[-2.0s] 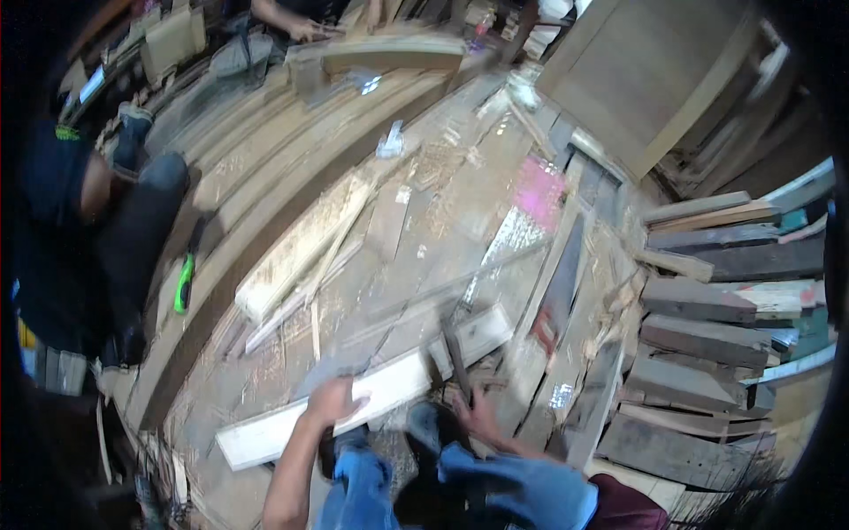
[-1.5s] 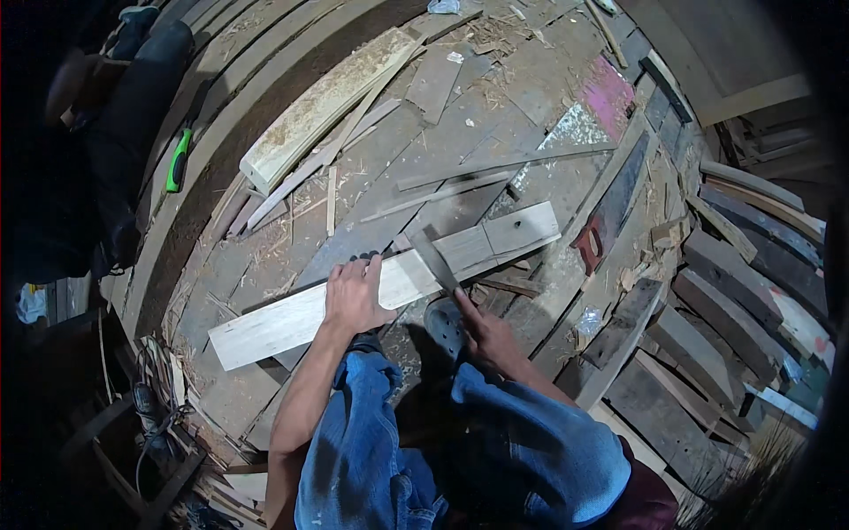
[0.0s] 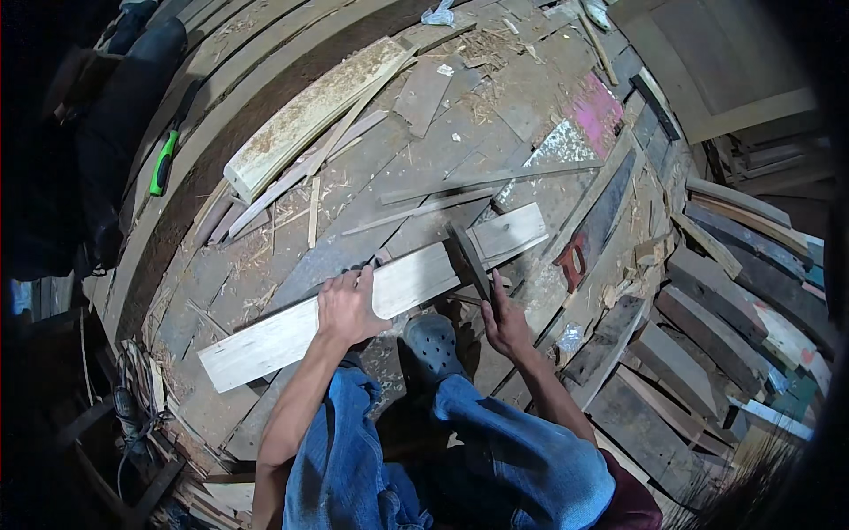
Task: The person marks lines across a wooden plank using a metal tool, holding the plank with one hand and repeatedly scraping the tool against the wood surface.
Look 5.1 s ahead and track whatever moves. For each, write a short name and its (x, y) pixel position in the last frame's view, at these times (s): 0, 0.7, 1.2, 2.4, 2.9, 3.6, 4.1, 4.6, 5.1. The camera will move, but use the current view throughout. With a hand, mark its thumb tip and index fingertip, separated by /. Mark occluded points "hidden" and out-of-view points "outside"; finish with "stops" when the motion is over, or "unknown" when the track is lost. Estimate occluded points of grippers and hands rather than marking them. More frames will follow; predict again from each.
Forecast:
flat metal file: (474, 262) (509, 247) (430, 282) (457, 264) (451, 267) (443, 263) (437, 280) (430, 285) (429, 289)
left hand: (384, 319)/(369, 270) (384, 323)/(368, 270) (393, 300)/(368, 270) (388, 281)/(369, 273) (390, 276)/(371, 267) (389, 274)/(370, 271) (387, 280)/(368, 270) stops
right hand: (486, 305)/(500, 270) (511, 302)/(516, 270) (449, 335)/(467, 292) (452, 318)/(470, 286) (447, 316)/(454, 292) (441, 318)/(448, 305) (442, 334)/(454, 308) (441, 332)/(451, 317) (444, 339)/(451, 323)

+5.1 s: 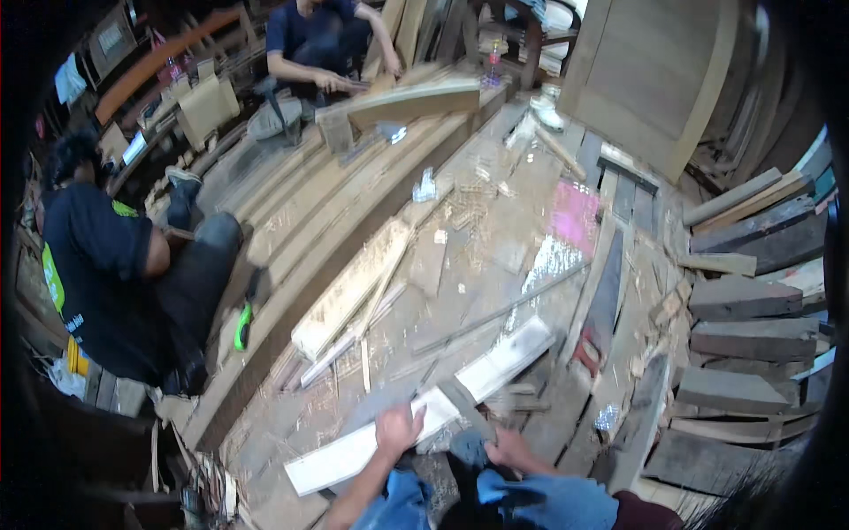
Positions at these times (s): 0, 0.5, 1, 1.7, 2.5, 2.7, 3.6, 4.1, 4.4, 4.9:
flat metal file: (468, 409) (475, 405) (480, 404) (505, 360) (457, 407) (533, 347) (539, 347) (532, 372) (525, 368) (525, 374)
left hand: (427, 407)/(413, 407) (425, 407)/(411, 406) (441, 435)/(418, 398) (437, 437)/(403, 398) (432, 437)/(402, 402) (432, 436)/(402, 401) (430, 437)/(402, 403) (430, 437)/(401, 402) (441, 429)/(420, 387) (432, 434)/(420, 390)
right hand: (487, 446)/(493, 433) (495, 444)/(502, 434) (494, 438)/(502, 421) (528, 401)/(514, 371) (503, 434)/(489, 407) (541, 394)/(539, 360) (549, 391)/(545, 359) (551, 416)/(540, 386) (549, 405)/(536, 379) (549, 411)/(537, 387)

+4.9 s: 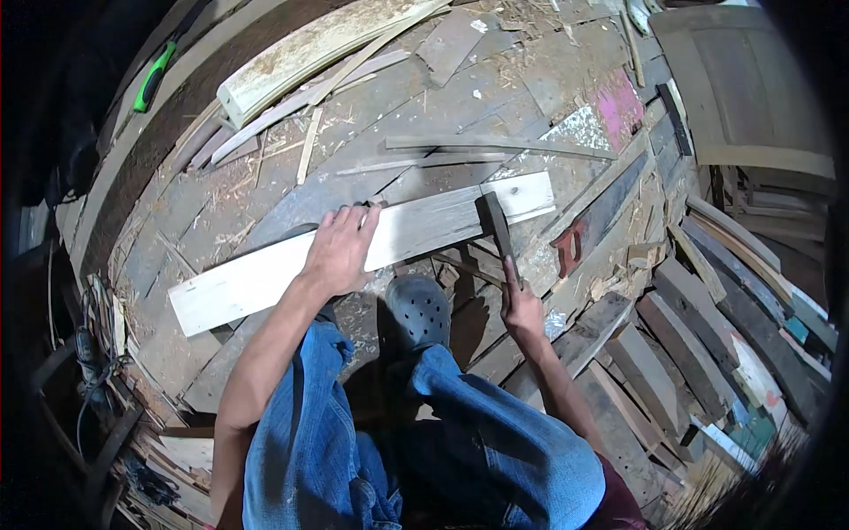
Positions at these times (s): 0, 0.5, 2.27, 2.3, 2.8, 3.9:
pale wooden plank: (370, 244) (362, 246) (384, 218) (381, 218) (379, 232) (372, 232)
flat metal file: (500, 233) (503, 231) (492, 258) (490, 257) (426, 257) (421, 218)
left hand: (367, 269)/(372, 204) (369, 270)/(376, 204) (359, 255)/(361, 196) (358, 254)/(360, 196) (360, 267)/(369, 198) (367, 265)/(372, 198)
right hand: (506, 289)/(510, 256) (509, 283)/(513, 249) (481, 309)/(505, 281) (479, 310)/(503, 282) (448, 331)/(448, 289) (431, 297)/(433, 250)

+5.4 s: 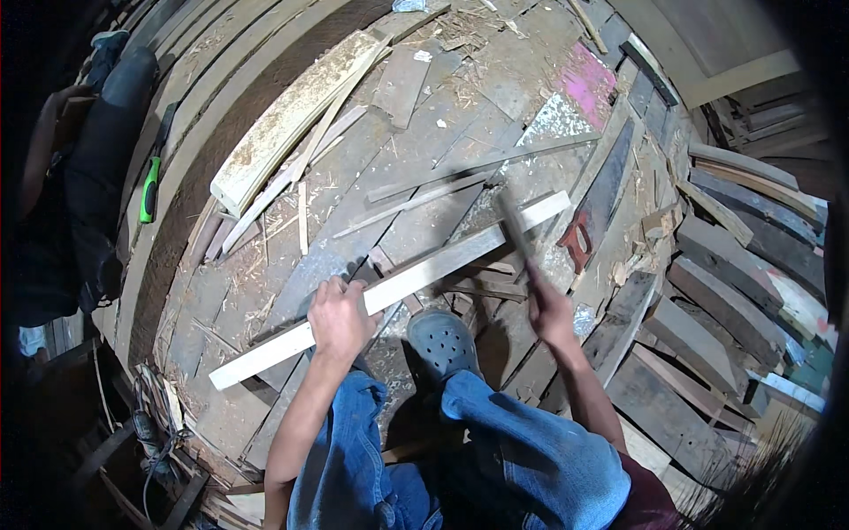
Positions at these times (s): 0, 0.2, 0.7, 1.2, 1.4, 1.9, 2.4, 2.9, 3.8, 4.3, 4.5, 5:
flat metal file: (515, 232) (567, 225) (509, 229) (396, 289) (548, 218) (451, 253) (416, 267) (548, 218) (451, 258) (498, 254) (570, 229) (529, 240)
right hand: (535, 292)/(534, 261) (558, 269)/(569, 243) (525, 283)/(523, 251) (456, 335)/(440, 303) (545, 267)/(552, 237) (486, 313)/(479, 272) (466, 327)/(458, 291) (541, 265)/(552, 233) (498, 310)/(488, 278) (527, 306)/(523, 275) (554, 280)/(569, 250) (552, 286)/(561, 256)

